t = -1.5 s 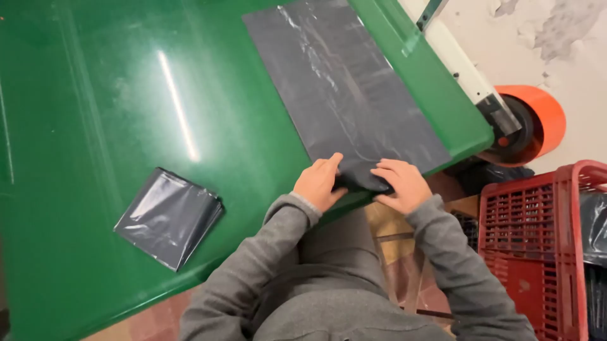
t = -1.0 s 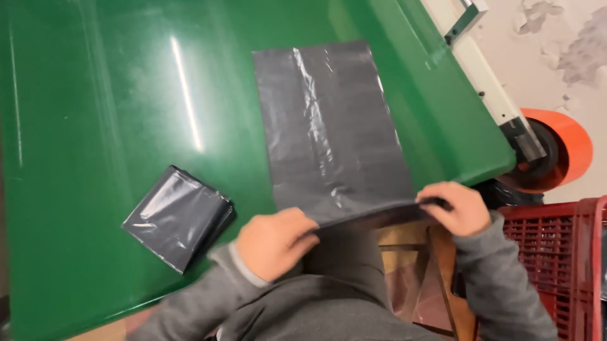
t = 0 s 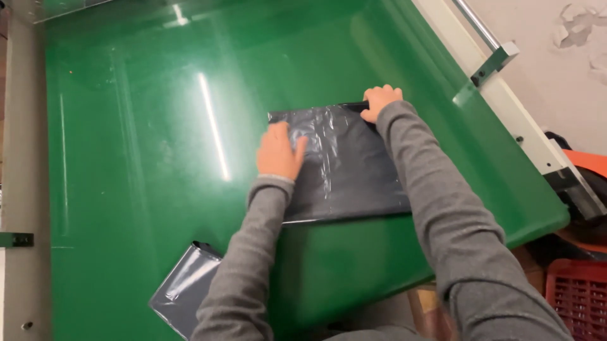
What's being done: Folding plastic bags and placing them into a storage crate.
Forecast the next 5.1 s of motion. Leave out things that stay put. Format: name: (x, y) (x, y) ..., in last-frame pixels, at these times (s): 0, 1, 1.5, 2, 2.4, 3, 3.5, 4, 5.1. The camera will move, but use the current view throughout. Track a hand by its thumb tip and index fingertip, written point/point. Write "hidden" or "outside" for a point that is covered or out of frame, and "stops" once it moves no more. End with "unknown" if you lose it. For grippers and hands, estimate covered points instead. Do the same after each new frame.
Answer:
dark gray plastic bag: (340, 163) (345, 194) (370, 225) (394, 212) (403, 206) (209, 281) (225, 265) (252, 281) outside
dark gray plastic bag: (186, 287) (186, 287) (186, 287) (186, 287) (186, 287) (220, 316) (233, 292) (260, 305) hidden
left hand: (301, 140)/(282, 129) (305, 230)/(306, 212) (359, 223)/(354, 235) (369, 193)/(357, 190) (375, 195)/(369, 191) (180, 260)/(172, 257) (210, 243)/(197, 234) (239, 254)/(228, 240) unknown
right hand: (365, 115)/(368, 104) (388, 223)/(384, 215) (375, 277)/(356, 264) (415, 228)/(400, 216) (417, 218)/(415, 212) (221, 290)/(222, 250) (231, 279)/(236, 244) (248, 263)/(252, 217) outside

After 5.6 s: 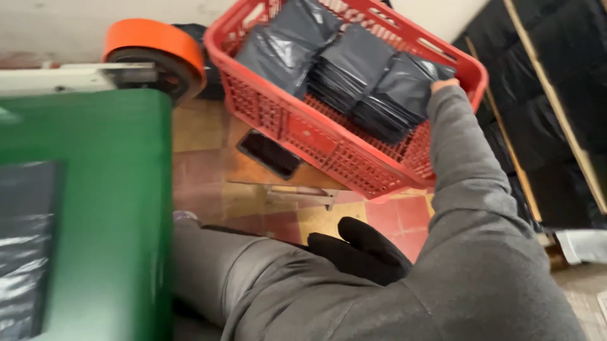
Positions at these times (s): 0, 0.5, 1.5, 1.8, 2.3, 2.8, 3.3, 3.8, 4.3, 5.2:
dark gray plastic bag: (24, 246) (24, 246) (24, 246) (24, 246) (24, 246) (24, 246) (24, 246) (24, 246) (24, 246) (47, 278)

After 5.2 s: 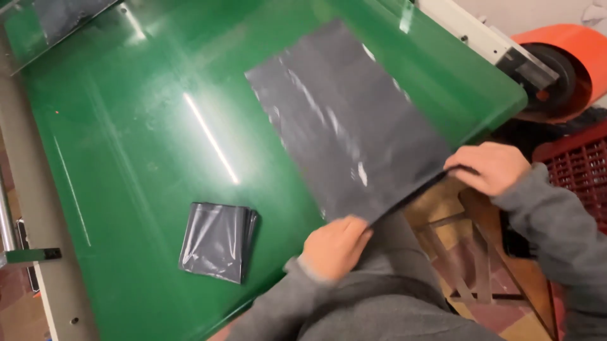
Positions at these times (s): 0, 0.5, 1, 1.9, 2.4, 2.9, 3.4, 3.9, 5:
dark gray plastic bag: (218, 241) (218, 241) (218, 241) (218, 241) (218, 241) (218, 241) (218, 241) (232, 251) hidden
dark gray plastic bag: (346, 128) (326, 134) (321, 126) (331, 138) (333, 142) (366, 130) (369, 121) (228, 208) outside
left hand: (368, 230)/(362, 226) (258, 113)/(263, 122) (259, 107)/(252, 110) (258, 134)/(278, 132) (323, 184)/(321, 179) (339, 124)/(334, 130) (333, 146)/(322, 144) (193, 216)/(180, 218) unknown
right hand: (454, 170)/(448, 161) (336, 73)/(336, 64) (330, 75)/(327, 51) (378, 145)/(372, 142) (340, 189)/(326, 172) (396, 137)/(384, 133) (385, 129)/(381, 118) (231, 220)/(229, 197) outside

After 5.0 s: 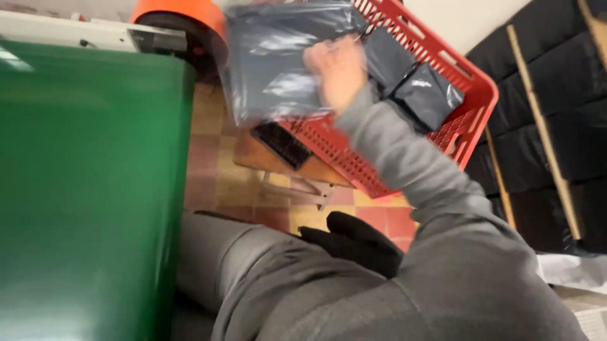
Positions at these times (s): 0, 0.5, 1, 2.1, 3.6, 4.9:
dark gray plastic bag: (285, 62) (388, 45) hidden hidden hidden hidden
right hand: (318, 59)/(325, 60) (413, 40)/(438, 41) (183, 140)/(158, 103) outside outside outside

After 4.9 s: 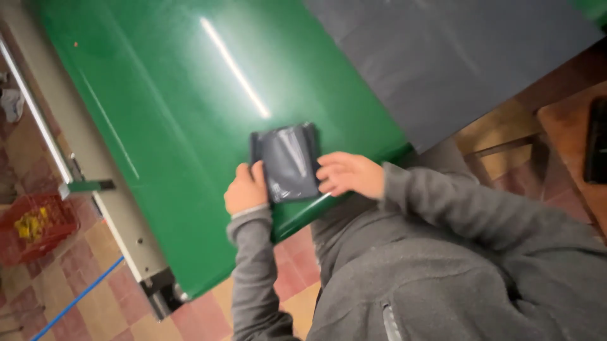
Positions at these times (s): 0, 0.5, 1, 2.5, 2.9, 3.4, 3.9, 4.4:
dark gray plastic bag: (286, 163) (252, 178) stops
dark gray plastic bag: (455, 52) (410, 22) (390, 57) (373, 49) (371, 43) (409, 79) (442, 44) (274, 136)
left hand: (258, 162)/(249, 175) (401, 175)/(391, 125) (378, 167)/(372, 160) (278, 44)/(303, 46) (335, 100)/(332, 93) (390, 43)/(386, 74) (389, 41)/(379, 33) (224, 180)/(204, 179)
right hand: (337, 178)/(323, 167) (491, 104)/(474, 82) (541, 96)/(527, 81) (449, 48)/(441, 42) (441, 50)/(426, 35) (420, 121)/(404, 113) (459, 59)/(452, 56) (285, 163)/(280, 138)

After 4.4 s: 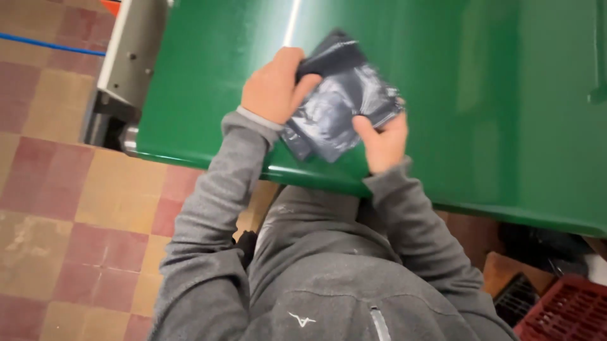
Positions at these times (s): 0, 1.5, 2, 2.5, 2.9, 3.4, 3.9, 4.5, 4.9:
dark gray plastic bag: (341, 95) outside outside outside hidden hidden hidden hidden hidden
dark gray plastic bag: hidden hidden hidden hidden outside outside (311, 100) (331, 83) (332, 87)
right hand: (357, 119)/(373, 99) outside outside outside outside (349, 186)/(360, 141) (347, 201)/(342, 192) (392, 22)/(401, 12) (381, 34)/(390, 12)

